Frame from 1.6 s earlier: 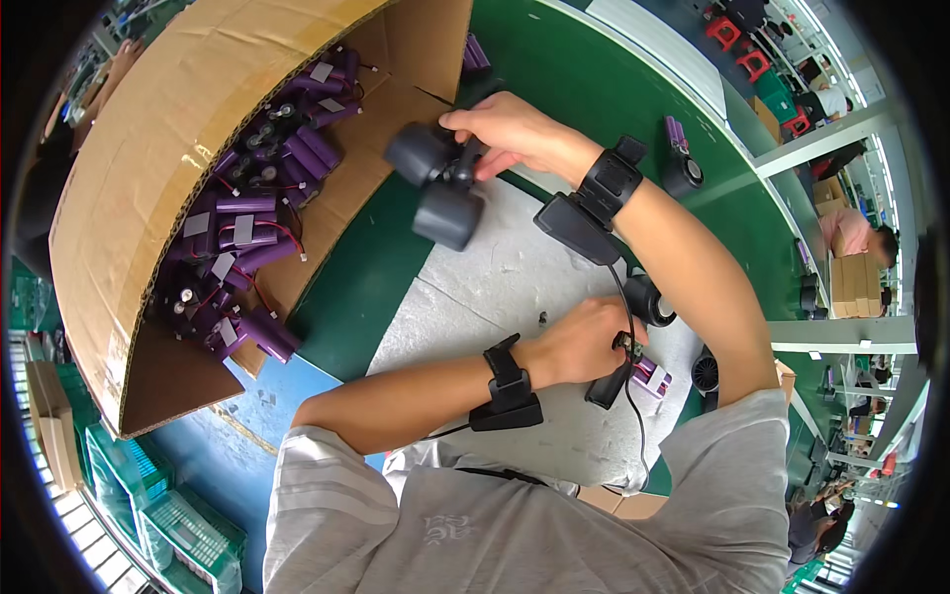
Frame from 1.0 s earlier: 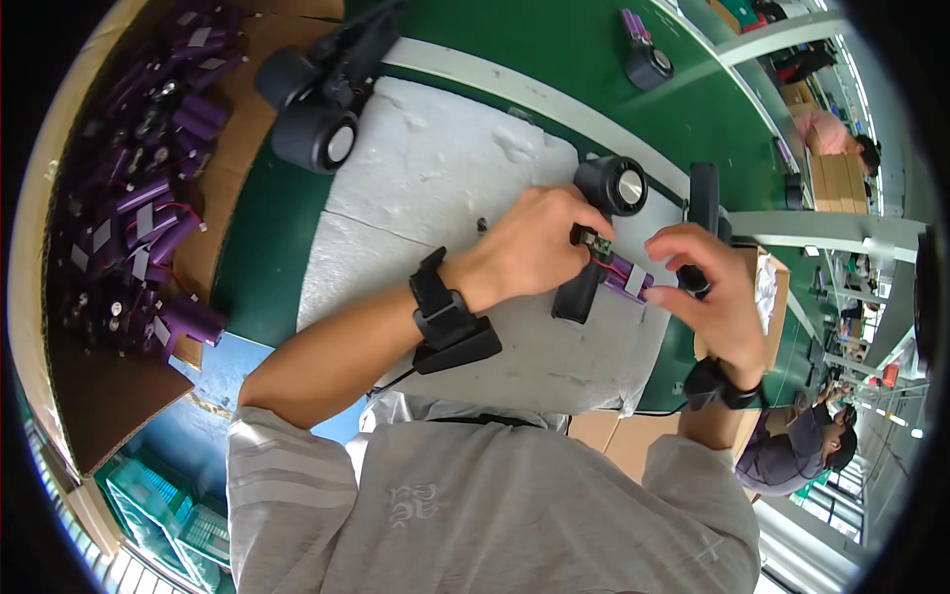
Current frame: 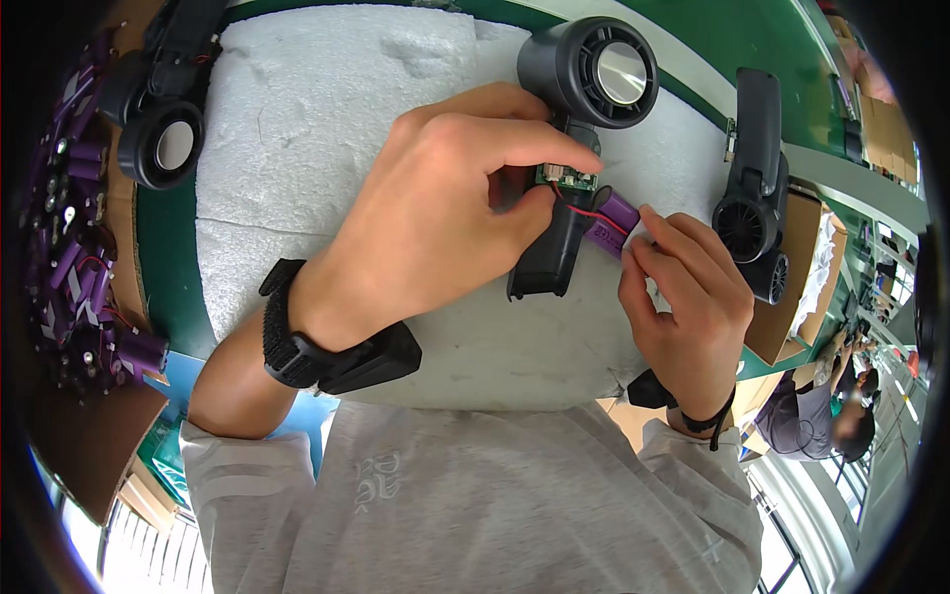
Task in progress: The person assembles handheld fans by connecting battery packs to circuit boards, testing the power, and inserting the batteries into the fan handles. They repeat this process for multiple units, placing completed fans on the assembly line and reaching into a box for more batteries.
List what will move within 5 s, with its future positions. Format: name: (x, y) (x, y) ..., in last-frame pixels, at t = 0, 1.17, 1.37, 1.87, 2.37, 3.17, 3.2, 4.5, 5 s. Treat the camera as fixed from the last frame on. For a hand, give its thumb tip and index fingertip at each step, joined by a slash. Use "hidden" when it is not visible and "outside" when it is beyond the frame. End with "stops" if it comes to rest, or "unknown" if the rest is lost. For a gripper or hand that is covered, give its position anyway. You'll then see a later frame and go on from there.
purple battery pack: (619, 224) (617, 228) (616, 228) (617, 229) (618, 228) (620, 227) (621, 226) (628, 300) (641, 328)
left hand: (522, 189)/(584, 164) (513, 190)/(578, 166) (513, 193)/(580, 165) (513, 190)/(580, 166) (512, 192)/(579, 167) (514, 187)/(573, 160) (514, 187)/(572, 160) (522, 190)/(580, 167) (538, 205)/(582, 167)
right hand: (634, 254)/(642, 246) (637, 260)/(647, 248) (634, 255)/(646, 244) (632, 254)/(640, 249) (641, 262)/(647, 248) (657, 250)/(659, 244) (660, 247)/(663, 241) (633, 311)/(625, 220) (656, 406)/(617, 246)

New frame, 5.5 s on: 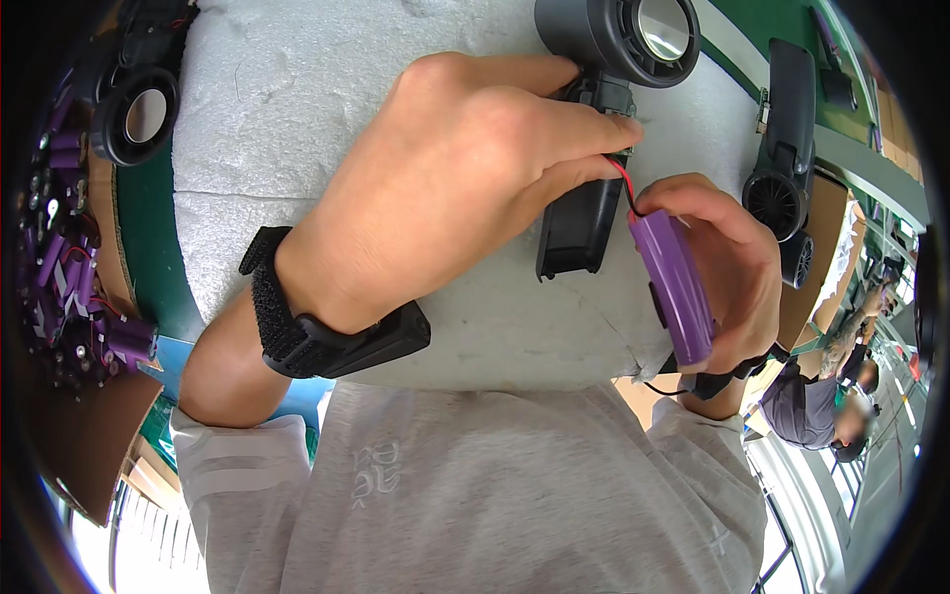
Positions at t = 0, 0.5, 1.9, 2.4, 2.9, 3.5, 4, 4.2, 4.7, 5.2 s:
black handheld fan with open handle: (603, 125) (609, 126) (612, 127) (543, 142) (545, 117) outside outside stops
purple battery pack: (672, 287) (599, 240) (592, 229) (533, 221) (534, 192) (620, 45) outside stops
left hand: (578, 171)/(626, 127) (554, 158)/(621, 123) (572, 195)/(628, 137) (554, 219)/(612, 138) (552, 205)/(610, 128) (562, 103)/(606, 32) unknown
right hand: (665, 384)/(664, 201) (586, 289)/(606, 191) (569, 269)/(603, 217) (546, 274)/(574, 177) (551, 265)/(582, 175) (625, 128)/(666, 52) (611, 157)/(620, 139) (603, 151)/(612, 140) (602, 155)/(609, 147) (615, 139)/(625, 130)

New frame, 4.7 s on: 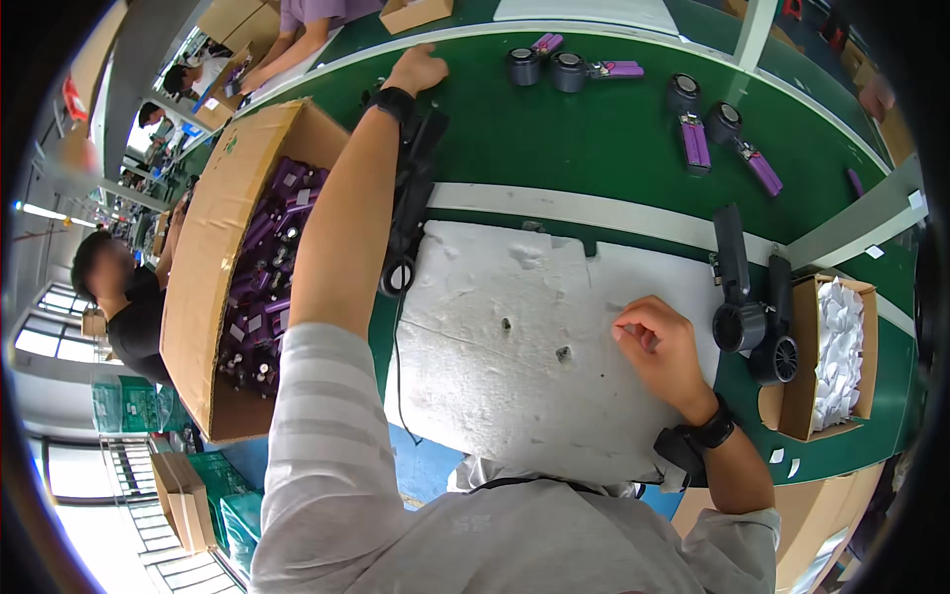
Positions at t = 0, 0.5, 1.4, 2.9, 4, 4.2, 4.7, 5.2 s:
black handheld fan with open handle: (425, 80) (445, 74) (630, 274) (634, 326) stops
purple battery pack: hidden hidden hidden (552, 316) (656, 362) (662, 364) (655, 370) (652, 371)
small green circuit board: hidden hidden (601, 304) (578, 332) (607, 334) (612, 337) (619, 340) (612, 344)
left hand: (452, 66)/(441, 45) (454, 85)/(453, 53) (624, 208)/(605, 218) (541, 335)/(518, 252) (610, 352)/(612, 328) (615, 352)/(619, 327) (605, 345)/(624, 331) (608, 357)/(619, 341)
right hand: (623, 333)/(625, 327) (628, 322)/(631, 315) (641, 321)/(647, 263) (642, 347)/(648, 299) (635, 342)/(635, 328) (637, 352)/(635, 333) (635, 364)/(633, 342) (635, 366)/(630, 340)

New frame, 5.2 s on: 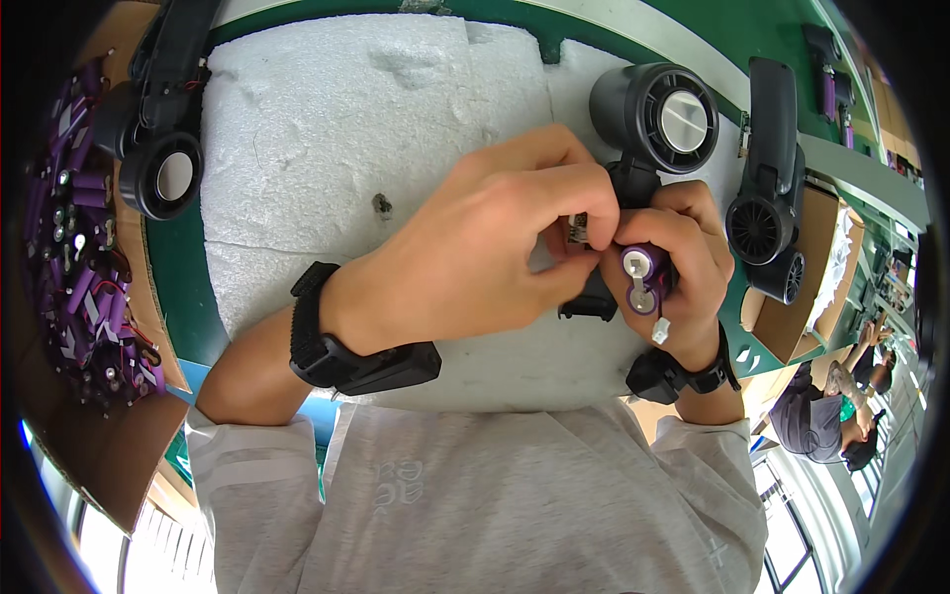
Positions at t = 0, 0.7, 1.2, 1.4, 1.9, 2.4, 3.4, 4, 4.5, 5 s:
purple battery pack: (643, 278) (678, 259) (674, 295) (670, 298) (674, 270) (663, 281) stops
small green circuit board: (579, 230) (560, 213) (566, 222) (567, 226) (562, 196) (582, 214) (605, 219) (587, 217) (588, 213) (600, 214)
left hand: (570, 250)/(601, 236) (559, 240)/(581, 228) (580, 257)/(597, 243) (591, 256)/(596, 244) (569, 245)/(603, 214) (559, 250)/(619, 217) (563, 244)/(615, 221) (564, 248)/(601, 218) (564, 249)/(607, 214) (566, 242)/(614, 217)
right hand: (604, 253)/(613, 227) (691, 238)/(670, 205) (609, 256)/(617, 246) (604, 260)/(610, 252) (608, 244)/(614, 229) (598, 258)/(596, 247) (606, 252)/(609, 247) stops

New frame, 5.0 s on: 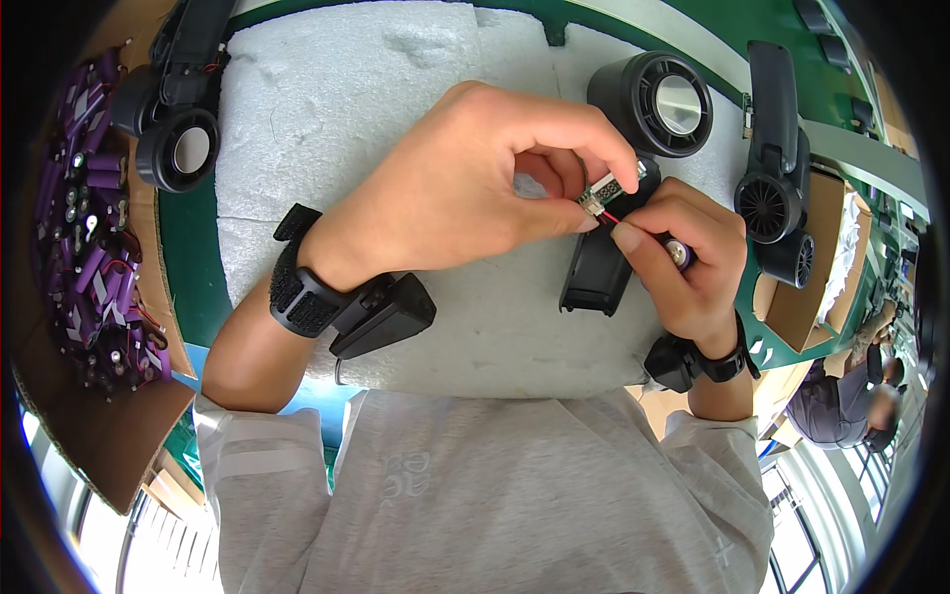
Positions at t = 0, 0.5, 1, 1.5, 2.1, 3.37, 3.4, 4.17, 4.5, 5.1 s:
black handheld fan with open handle: (628, 183) (628, 183) (628, 183) (628, 183) (628, 183) (620, 178) (620, 179) (619, 180) (619, 182) (603, 163)
purple battery pack: (677, 252) (666, 254) (674, 237) (671, 232) (674, 232) (679, 238) (678, 239) (681, 240) (691, 237) (663, 263)
small green circuit board: (607, 189) (623, 182) (629, 185) (628, 193) (626, 187) (617, 196) (617, 195) (617, 191) (630, 194) (610, 179)
left hand: (574, 217)/(620, 190) (564, 193)/(645, 167) (566, 186)/(627, 164) (571, 194)/(619, 181) (575, 208)/(627, 177) (575, 207)/(625, 164) (575, 206)/(625, 164) (573, 203)/(622, 165) (585, 189)/(633, 174) (561, 169)/(617, 162)
right hand: (617, 229)/(624, 228) (625, 215)/(641, 191) (626, 205)/(654, 164) (620, 204)/(647, 158) (618, 202)/(637, 165) (627, 209)/(630, 179) (627, 208)/(630, 177) (626, 199)/(643, 182) (626, 203)/(649, 187) (638, 321)/(628, 190)

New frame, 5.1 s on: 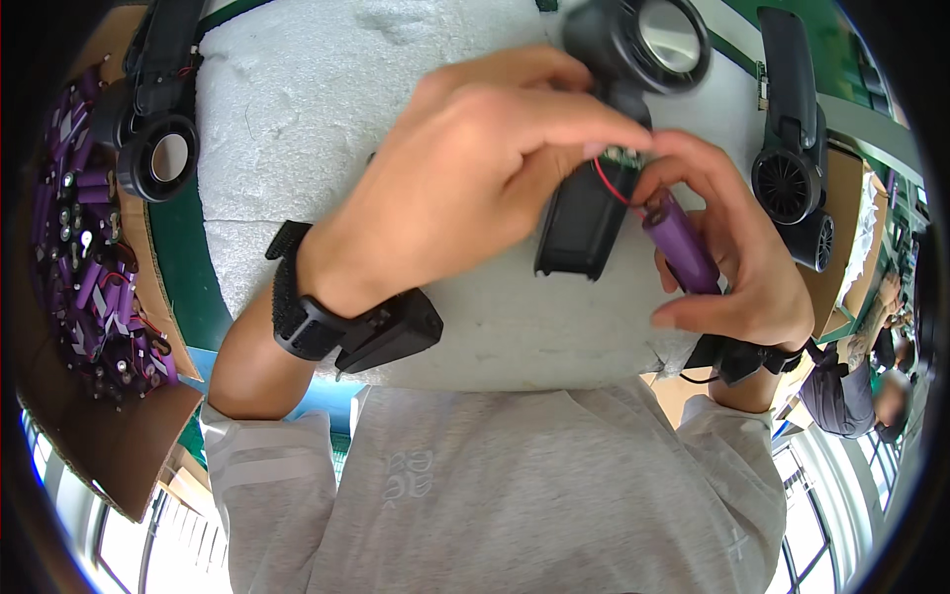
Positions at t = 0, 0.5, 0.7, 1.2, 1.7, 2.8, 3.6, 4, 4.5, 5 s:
black handheld fan with open handle: (612, 137) (598, 104) (595, 103) (587, 108) (590, 106) (567, 103) (567, 104) (574, 106) (583, 100) (589, 111)
purple battery pack: (681, 247) (672, 174) (662, 175) (651, 173) (652, 172) (640, 168) (647, 171) (663, 174) (647, 177) (662, 260)
small green circuit board: (620, 154) (595, 117) (602, 134) (593, 134) (591, 133) (568, 125) (568, 123) (575, 127) (583, 121) (593, 137)
white adhesive backing paper: hidden (686, 178) (675, 179) (665, 174) (668, 171) (653, 164) (661, 167) (910, 203) hidden hidden
left hand: (565, 145)/(627, 135) (546, 140)/(616, 107) (541, 150)/(612, 118) (540, 146)/(606, 123) (548, 146)/(607, 122) (514, 147)/(576, 108) (520, 150)/(582, 109) (523, 150)/(581, 111) (537, 145)/(594, 108) (549, 159)/(608, 115)
right hand: (654, 311)/(640, 166) (684, 176)/(690, 145) (689, 189)/(701, 165) (667, 205)/(679, 192) (665, 204)/(674, 194) (643, 211)/(658, 208) (665, 192)/(674, 189) (864, 191)/(856, 180) (635, 189)/(635, 134) (661, 296)/(637, 165)

